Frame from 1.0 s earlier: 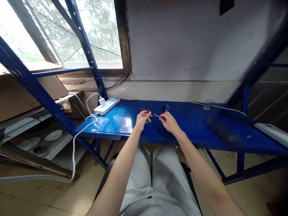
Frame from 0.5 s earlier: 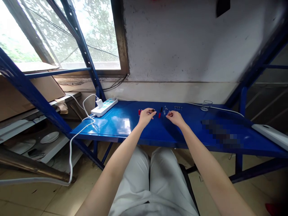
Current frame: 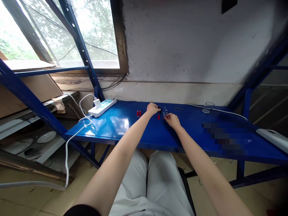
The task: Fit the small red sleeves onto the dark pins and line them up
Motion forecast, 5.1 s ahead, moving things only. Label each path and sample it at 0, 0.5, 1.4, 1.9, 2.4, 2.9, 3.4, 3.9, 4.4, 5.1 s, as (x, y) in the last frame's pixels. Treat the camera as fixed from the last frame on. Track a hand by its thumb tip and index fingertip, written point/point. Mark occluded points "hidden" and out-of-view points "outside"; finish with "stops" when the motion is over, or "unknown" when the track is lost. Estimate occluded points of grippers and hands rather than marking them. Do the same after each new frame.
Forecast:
small red sleeve: (140, 113) (140, 113) (140, 113) (140, 113) (140, 113) (140, 113) (140, 113) (141, 114) (147, 116) (148, 118)
small metal pin: (140, 116) (140, 116) (140, 116) (140, 116) (140, 116) hidden hidden hidden (151, 115) (152, 117)
left hand: (161, 110)/(159, 110) (163, 115)/(160, 113) (158, 116)/(157, 114) (162, 119)/(159, 119) (163, 117)/(161, 117) (144, 113)/(145, 115) (131, 114)/(133, 114) (133, 113)/(134, 113) (145, 115)/(145, 115) (146, 114)/(147, 120)
right hand: (165, 118)/(166, 118) (165, 118)/(166, 118) (165, 118)/(165, 119) (165, 118)/(165, 119) (165, 117)/(166, 118) (158, 118)/(159, 119) (140, 118)/(141, 116) (141, 116)/(142, 116) (157, 115)/(153, 114) (154, 116)/(155, 122)

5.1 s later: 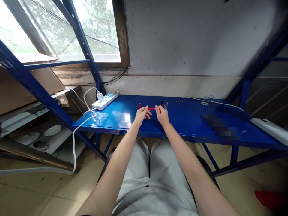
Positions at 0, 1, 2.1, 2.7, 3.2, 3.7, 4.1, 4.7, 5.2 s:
small red sleeve: (151, 109) (139, 105) (162, 107) stops
small red sleeve: (140, 106) (140, 106) (140, 106) (140, 106) (142, 106) (144, 106) (146, 106) (150, 109) (148, 108)
small metal pin: (154, 109) (152, 107) (166, 111) stops
small metal pin: (140, 109) (140, 109) (140, 109) (140, 109) (143, 108) (146, 107) (149, 106) (153, 109) (151, 108)
left hand: (149, 106)/(150, 111) (141, 105)/(141, 106) (164, 108)/(162, 108) (163, 110)/(161, 111) (151, 102)/(151, 100) (141, 106)/(141, 106) (143, 105)/(145, 104) (149, 108)/(150, 107) (146, 106)/(148, 108)
right hand: (156, 107)/(157, 113) (154, 110)/(153, 110) (166, 111)/(167, 113) (166, 111)/(167, 113) (168, 110)/(170, 110) (171, 108)/(172, 109) (159, 107)/(161, 112) (154, 107)/(155, 112) (154, 108)/(153, 109)

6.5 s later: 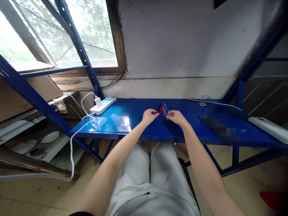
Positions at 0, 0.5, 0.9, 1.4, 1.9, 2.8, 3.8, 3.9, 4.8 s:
small red sleeve: (156, 112) (160, 112) (161, 113) (158, 113) (155, 113) (144, 110) (146, 110) (146, 110) (148, 113)
small metal pin: (167, 114) (166, 114) (165, 115) (166, 116) (166, 116) (150, 110) (150, 113) (149, 113) (146, 111)
left hand: (159, 114)/(157, 113) (162, 113)/(160, 114) (162, 115)/(159, 112) (159, 115)/(162, 111) (154, 112)/(153, 112) (140, 111)/(141, 111) (143, 111)/(144, 107) (145, 112)/(145, 106) (146, 113)/(145, 109)
right hand: (166, 117)/(167, 117) (165, 116)/(166, 116) (165, 116)/(166, 117) (165, 116)/(166, 117) (165, 116)/(166, 117) (151, 113)/(151, 115) (151, 115)/(151, 116) (151, 114)/(152, 116) (149, 114)/(150, 116)

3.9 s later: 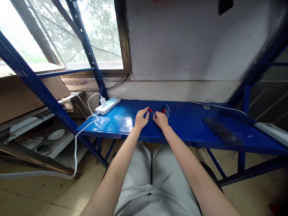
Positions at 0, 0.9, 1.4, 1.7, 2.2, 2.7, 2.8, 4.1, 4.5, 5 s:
small red sleeve: (150, 111) (152, 114) (148, 112) (147, 112) (140, 110) stops
small metal pin: (153, 114) (150, 112) (150, 114) (150, 114) hidden hidden hidden (139, 113) stops
left hand: (148, 113)/(149, 108) (150, 114)/(149, 111) (150, 113)/(149, 114) (150, 114)/(149, 114) (141, 111)/(140, 112) (139, 112)/(138, 113) (139, 112)/(138, 113) (162, 113)/(165, 111) (159, 113)/(160, 113) (157, 114)/(157, 114)
right hand: (155, 116)/(155, 117) (152, 116)/(153, 117) (152, 115)/(152, 117) (151, 116)/(151, 116) (152, 116)/(152, 116) (153, 115)/(152, 116) (153, 115)/(152, 116) (170, 117)/(170, 117) (168, 116)/(170, 117) (168, 116)/(169, 117)

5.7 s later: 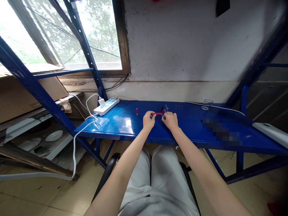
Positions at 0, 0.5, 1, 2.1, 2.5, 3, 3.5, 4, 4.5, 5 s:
small red sleeve: (158, 114) (159, 113) (163, 114) (150, 108) (141, 111) stops
small metal pin: (163, 116) (162, 115) hidden (151, 111) (141, 114) stops
left hand: (155, 115)/(155, 114) (156, 114)/(157, 111) (160, 119)/(163, 112) (148, 106)/(150, 106) (140, 109)/(142, 109) (139, 108)/(141, 108) (139, 109)/(141, 108) (153, 109)/(156, 105) (162, 115)/(164, 108) (160, 114)/(161, 115)

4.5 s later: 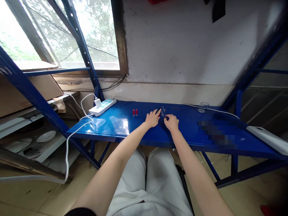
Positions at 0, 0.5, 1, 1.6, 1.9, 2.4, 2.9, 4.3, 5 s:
small red sleeve: (159, 114) (158, 115) (152, 114) (151, 114) (150, 113) (150, 113) (151, 112) (140, 112) (140, 112)
small metal pin: (163, 114) (163, 114) (162, 116) (156, 116) (154, 115) (154, 115) (154, 114) (140, 114) (140, 114)
left hand: (159, 117)/(161, 109) (157, 116)/(158, 116) (150, 116)/(150, 115) (149, 115)/(149, 115) (147, 115)/(148, 114) (147, 114)/(148, 113) (149, 116)/(151, 109) (141, 110)/(140, 110) (139, 110)/(140, 111)
right hand: (166, 117)/(164, 117) (162, 119)/(161, 117) (161, 119)/(161, 116) (158, 119)/(155, 119) (157, 119)/(154, 120) (157, 120)/(153, 120) (156, 119)/(153, 119) (159, 117)/(157, 120) (159, 117)/(157, 120)

